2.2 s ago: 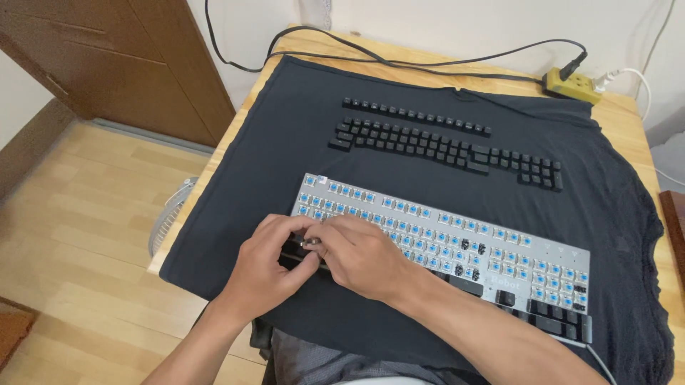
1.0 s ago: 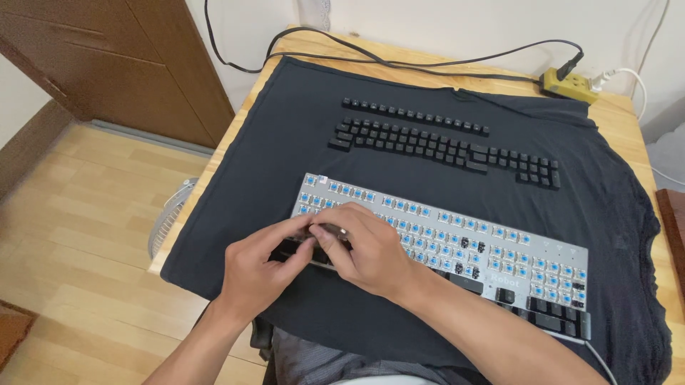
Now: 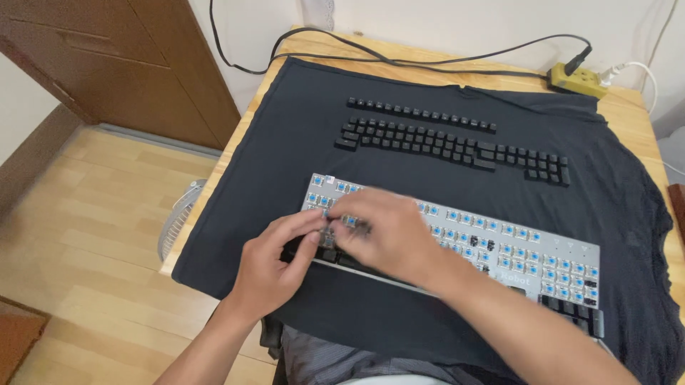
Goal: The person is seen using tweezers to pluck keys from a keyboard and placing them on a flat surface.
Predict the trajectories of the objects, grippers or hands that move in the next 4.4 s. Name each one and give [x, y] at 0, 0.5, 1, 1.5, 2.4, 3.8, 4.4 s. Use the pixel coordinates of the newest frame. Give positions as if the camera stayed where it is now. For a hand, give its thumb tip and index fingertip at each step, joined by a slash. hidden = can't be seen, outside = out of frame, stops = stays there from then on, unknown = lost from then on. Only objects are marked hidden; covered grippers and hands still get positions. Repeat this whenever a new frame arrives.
metal keycap-pulling tweezers: [355, 228] [364, 145] [361, 148] [385, 196] [315, 243] [348, 235] [361, 242]
black keycap: [329, 215] [341, 189] [352, 167] [361, 148] stops
left hand: [316, 234]/[321, 211] [347, 270]/[349, 242] [345, 270]/[347, 241] [349, 269]/[339, 238] [343, 267]/[333, 231] [337, 253]/[330, 239] [329, 246]/[332, 232]
right hand: [334, 223]/[328, 216] [364, 150]/[361, 144] [369, 148]/[355, 145] [363, 201]/[358, 184] [323, 245]/[312, 233] [332, 246]/[336, 236] [340, 237]/[338, 233]

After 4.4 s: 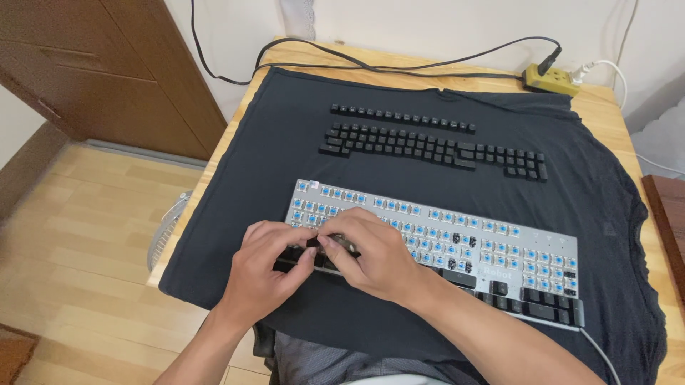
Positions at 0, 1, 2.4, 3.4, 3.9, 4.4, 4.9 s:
metal keycap-pulling tweezers: [342, 243] [364, 202] [383, 211] [321, 244] [339, 247] [343, 253] [350, 243]
black keycap: [312, 242] [341, 195] [355, 155] stops
left hand: [313, 248]/[316, 234] [331, 268]/[333, 237] [352, 271]/[342, 248] [349, 276]/[329, 232] [349, 278]/[334, 237] [334, 258]/[325, 250] [331, 256]/[327, 238]
right hand: [322, 239]/[320, 235] [352, 201]/[347, 198] [359, 214]/[354, 203] [327, 257]/[318, 241] [335, 253]/[335, 247] [332, 259]/[327, 248] [334, 245]/[329, 237]

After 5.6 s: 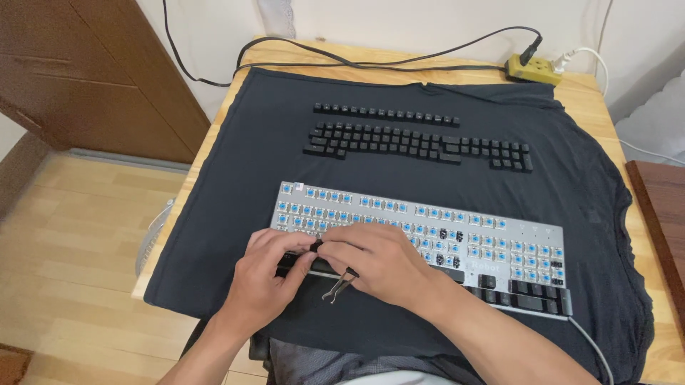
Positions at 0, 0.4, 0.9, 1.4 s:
metal keycap-pulling tweezers: [341, 284] [345, 271] [358, 145] [345, 148]
left hand: [312, 257]/[312, 240] [319, 258]/[319, 236] [340, 271]/[337, 255] [339, 271]/[336, 255]
right hand: [326, 255]/[321, 251] [331, 244]/[327, 241] [365, 154]/[366, 159] [351, 160]/[355, 157]

